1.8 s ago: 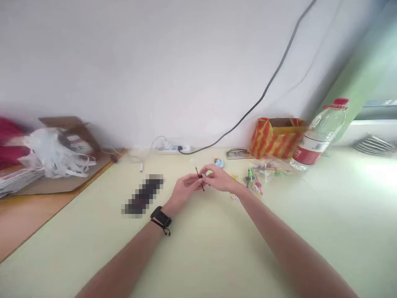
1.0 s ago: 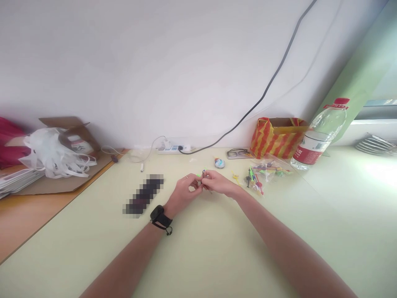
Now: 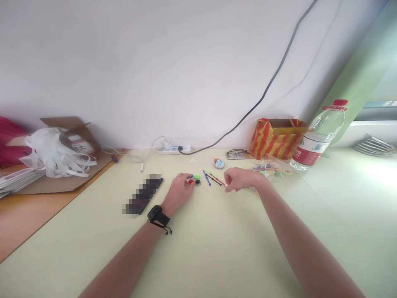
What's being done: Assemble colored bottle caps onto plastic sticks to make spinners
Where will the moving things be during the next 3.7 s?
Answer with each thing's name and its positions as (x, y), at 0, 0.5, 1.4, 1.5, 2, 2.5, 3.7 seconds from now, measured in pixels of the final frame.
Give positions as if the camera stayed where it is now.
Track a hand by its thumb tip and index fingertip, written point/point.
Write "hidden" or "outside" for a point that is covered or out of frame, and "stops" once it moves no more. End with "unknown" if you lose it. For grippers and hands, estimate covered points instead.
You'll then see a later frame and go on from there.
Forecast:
white plastic stick: (222, 189) (205, 179) (206, 185) (206, 186) (220, 174) hidden hidden
white cap: (219, 188) (202, 179) (203, 185) (202, 187) (196, 188) hidden hidden
yellow plastic stick: hidden hidden hidden hidden hidden (232, 174) (203, 179)
yellow cap: (235, 177) (235, 177) (235, 177) (235, 177) (233, 176) (233, 175) (203, 182)
left hand: (193, 182)/(194, 178) (205, 184)/(205, 180) (205, 190)/(205, 189) (204, 191)/(204, 191) (197, 189)/(198, 189) (197, 187)/(201, 178) (202, 185)/(206, 182)
right hand: (229, 193)/(231, 185) (199, 184)/(206, 179) (206, 189)/(205, 186) (205, 189)/(204, 186) (223, 175)/(220, 171) (235, 178)/(232, 176) (203, 183)/(204, 181)

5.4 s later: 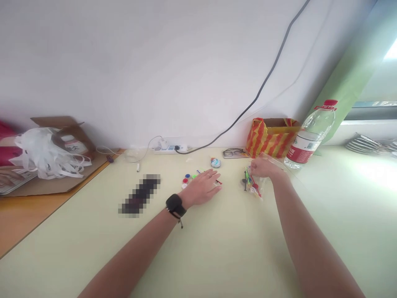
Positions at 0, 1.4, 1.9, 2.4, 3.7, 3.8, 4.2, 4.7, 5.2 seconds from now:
red plastic stick: (218, 182) (205, 192) stops
clear plastic bag: (252, 181) (229, 167) (236, 164) hidden hidden hidden hidden hidden hidden
yellow plastic stick: hidden hidden (241, 176) (241, 176) (225, 161) (224, 162) (221, 167) (228, 175) (228, 175)
yellow cap: hidden hidden hidden hidden (224, 162) (223, 163) (219, 169) (210, 176) hidden
red plastic stick: hidden (235, 186) (235, 186) (235, 186) (235, 186) (235, 186) (235, 186) (235, 187) (223, 163)
red cap: hidden (235, 185) (235, 185) (235, 185) (235, 185) (235, 185) (235, 185) (235, 185) (223, 163)
left hand: (220, 187)/(222, 177) (224, 158)/(224, 160) (207, 154)/(205, 152) (208, 168)/(208, 167) (229, 168)/(228, 167) (227, 168)/(225, 167) (222, 173)/(221, 172) (215, 180)/(216, 177) (221, 166)/(222, 161)
right hand: (253, 174)/(254, 173) (231, 165)/(232, 171) (242, 157)/(243, 155) (241, 160)/(240, 155) (220, 167)/(226, 165) (221, 166)/(225, 166) (220, 171)/(221, 169) (233, 185)/(233, 178) (223, 163)/(223, 166)

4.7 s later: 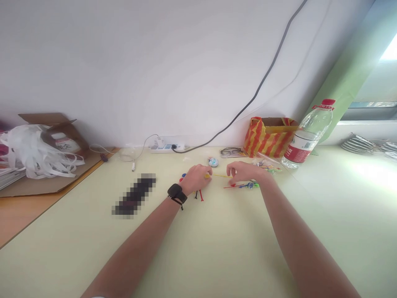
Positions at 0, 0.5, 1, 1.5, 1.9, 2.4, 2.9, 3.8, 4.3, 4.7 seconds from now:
red plastic stick: (232, 186) (220, 163) (219, 166) (221, 164) (225, 173) stops
red cap: (233, 185) (220, 163) (218, 165) (218, 172) (216, 179) (213, 176) stops
white plastic stick: hidden hidden hidden hidden hidden (230, 170) (227, 167) (217, 158) (217, 160) (223, 176)
white cap: hidden hidden hidden hidden hidden hidden hidden (216, 158) (216, 164) (210, 185)
left hand: (212, 180)/(213, 177) (218, 166)/(219, 160) (221, 167)/(222, 164) (221, 176)/(217, 178) (218, 183)/(219, 183) (215, 177)/(217, 175) (217, 173)/(219, 168) (218, 161)/(222, 155) (220, 169)/(217, 171) (214, 190)/(214, 189)
right hand: (231, 184)/(230, 177) (220, 162)/(220, 166) (220, 165)/(220, 165) (225, 168)/(220, 166) (234, 170)/(230, 169) (234, 173)/(237, 174) (234, 168)/(234, 168) (220, 158)/(216, 155) (222, 161)/(219, 164) (227, 172)/(224, 169)

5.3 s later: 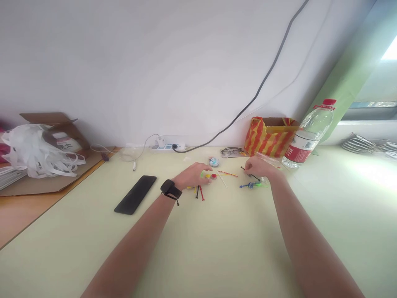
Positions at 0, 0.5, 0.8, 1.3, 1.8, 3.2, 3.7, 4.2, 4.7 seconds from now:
black plastic stick: (250, 173) (215, 157) (219, 155) (223, 157) (224, 162) (231, 179) stops
black cap: hidden (213, 157) (217, 154) (222, 157) (224, 160) (215, 182) stops
blue plastic stick: (247, 185) (247, 185) (247, 185) (247, 185) (247, 185) (244, 178) (220, 163) (218, 163) (226, 179)
blue cap: (251, 185) (251, 185) (251, 185) (251, 185) (251, 185) (247, 180) (219, 163) (216, 165) (213, 187)
left hand: (212, 181)/(213, 173) (224, 167)/(223, 157) (221, 159)/(217, 151) (193, 163)/(184, 154) (199, 158)/(196, 149) (215, 185)/(216, 177) (224, 170)/(225, 165) (216, 170)/(219, 168) (215, 192)/(215, 191)
right hand: (247, 174)/(247, 174) (214, 162)/(219, 164) (218, 153)/(217, 155) (221, 157)/(221, 157) (226, 162)/(223, 160) (252, 185)/(252, 180) (217, 168)/(222, 165) (219, 167)/(217, 165) (226, 174)/(225, 171)

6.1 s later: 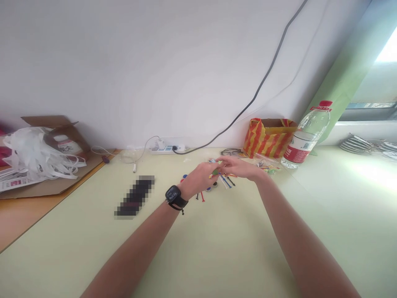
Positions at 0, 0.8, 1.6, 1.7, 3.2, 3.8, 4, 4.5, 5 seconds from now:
green plastic stick: (219, 169) (222, 169) (228, 180) hidden hidden hidden hidden hidden hidden
green cap: (216, 172) (220, 168) (216, 192) stops
bunch of colored sticks: hidden hidden hidden (227, 180) (241, 172) (247, 177) (244, 180) (236, 177) (227, 189)
left hand: (221, 176)/(222, 175) (221, 173)/(222, 172) (217, 191)/(220, 183) (217, 188)/(218, 179) (210, 174)/(210, 173) (210, 175)/(209, 174) (209, 175)/(207, 174) (224, 188)/(221, 178) (221, 187)/(220, 184)
right hand: (219, 174)/(215, 167) (222, 168)/(222, 169) (221, 177)/(226, 170) (221, 183)/(226, 172) (236, 174)/(241, 178) (240, 164)/(246, 177) (239, 165)/(245, 179) (226, 169)/(234, 177) (220, 175)/(224, 175)

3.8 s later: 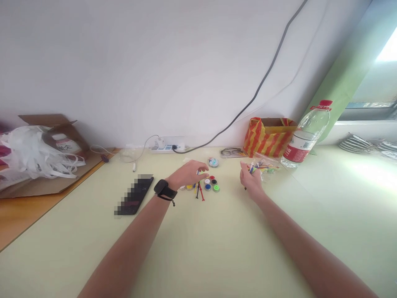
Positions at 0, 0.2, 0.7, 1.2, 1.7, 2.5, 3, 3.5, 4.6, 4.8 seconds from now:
bunch of colored sticks: (246, 175) (243, 179) (235, 176) (226, 188) hidden hidden hidden (222, 188) stops
clear plastic bag with parts: (261, 168) (261, 168) (261, 168) (261, 168) (259, 168) (257, 168) (257, 163) (235, 170) (222, 158) hidden
left hand: (210, 174)/(208, 173) (208, 174)/(206, 173) (223, 187)/(220, 177) (221, 186)/(219, 182) (240, 198)/(232, 194) (227, 191)/(229, 190) (239, 182)/(235, 173) (232, 170)/(227, 168) (220, 151)/(217, 151) (208, 157)/(201, 151)
right hand: (239, 163)/(245, 176) (238, 164)/(244, 178) (225, 168)/(233, 176) (220, 174)/(223, 174) (242, 168)/(242, 170) (265, 167)/(271, 158) (266, 157)/(270, 160) (246, 174)/(242, 169) (256, 167)/(255, 169) (248, 177)/(249, 179)

